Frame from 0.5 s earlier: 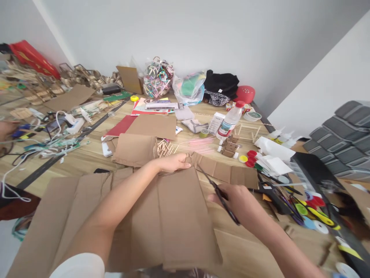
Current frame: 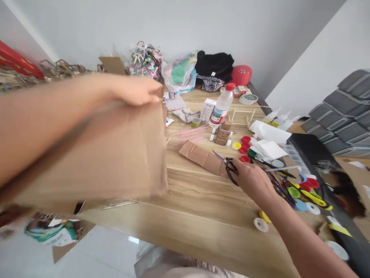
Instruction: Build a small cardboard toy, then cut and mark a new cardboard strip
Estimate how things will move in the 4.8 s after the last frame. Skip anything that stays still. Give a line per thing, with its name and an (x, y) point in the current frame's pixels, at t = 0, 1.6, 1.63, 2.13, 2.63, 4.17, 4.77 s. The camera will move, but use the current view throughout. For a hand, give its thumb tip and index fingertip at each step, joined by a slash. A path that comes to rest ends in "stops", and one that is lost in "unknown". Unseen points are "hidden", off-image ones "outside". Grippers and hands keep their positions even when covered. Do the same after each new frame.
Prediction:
black scissors: (228, 166) hidden hidden hidden hidden (299, 199) (224, 183)
large folded cardboard sheet: (98, 158) (121, 130) stops
cardboard strip: (203, 158) hidden hidden hidden hidden (289, 204) (191, 185)
left hand: (154, 100)/(152, 102) (196, 193)/(185, 171) (200, 188)/(188, 168) (228, 185)/(219, 168) (252, 249)/(251, 221) (264, 276)/(249, 262) (187, 172)/(178, 174)

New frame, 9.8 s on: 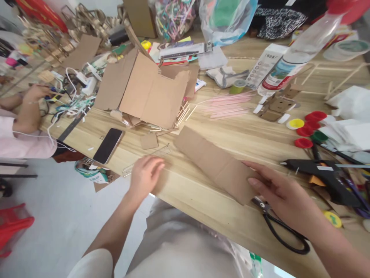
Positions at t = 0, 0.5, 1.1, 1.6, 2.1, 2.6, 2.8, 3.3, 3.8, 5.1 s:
clear plastic ruler: (147, 159) (144, 160) (147, 159) (148, 162) (132, 179) (206, 157) (204, 157) (202, 157) (201, 156) (251, 163)
left hand: (162, 164)/(163, 163) (139, 165)/(138, 161) (138, 167)/(137, 164) (139, 172)/(138, 162) (115, 190)/(123, 179) (185, 167)/(199, 157) (193, 181)/(195, 161) (194, 183)/(190, 159) (194, 182)/(187, 157) (204, 162)/(196, 169)
right hand: (246, 174)/(234, 163) (247, 155)/(232, 152) (248, 160)/(235, 153) (244, 174)/(229, 166) (226, 195)/(210, 179) (225, 156)/(222, 158) (221, 153)/(217, 157) (214, 162)/(209, 156) (214, 159)/(208, 153) (240, 162)/(233, 156)

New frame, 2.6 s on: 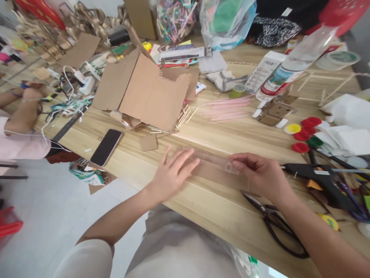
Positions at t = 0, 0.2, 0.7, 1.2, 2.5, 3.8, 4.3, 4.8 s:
cardboard strip: (214, 170) (214, 170) (214, 170) (214, 170) (214, 170) (215, 178) (212, 179) (212, 179)
clear plastic ruler: (208, 161) (206, 161) (203, 160) (202, 159) (255, 169) (207, 166) (203, 166) (203, 165)
left hand: (186, 171)/(200, 161) (194, 185)/(196, 164) (194, 186)/(190, 162) (195, 185)/(188, 160) (207, 166)/(198, 173) (189, 188)/(190, 172) (194, 193)/(190, 168) (195, 193)/(188, 166)
right hand: (226, 160)/(223, 162) (222, 157)/(218, 160) (215, 166)/(210, 159) (215, 163)/(208, 156) (243, 167)/(235, 160) (213, 173)/(203, 160) (211, 172)/(200, 161) (209, 170)/(200, 160)

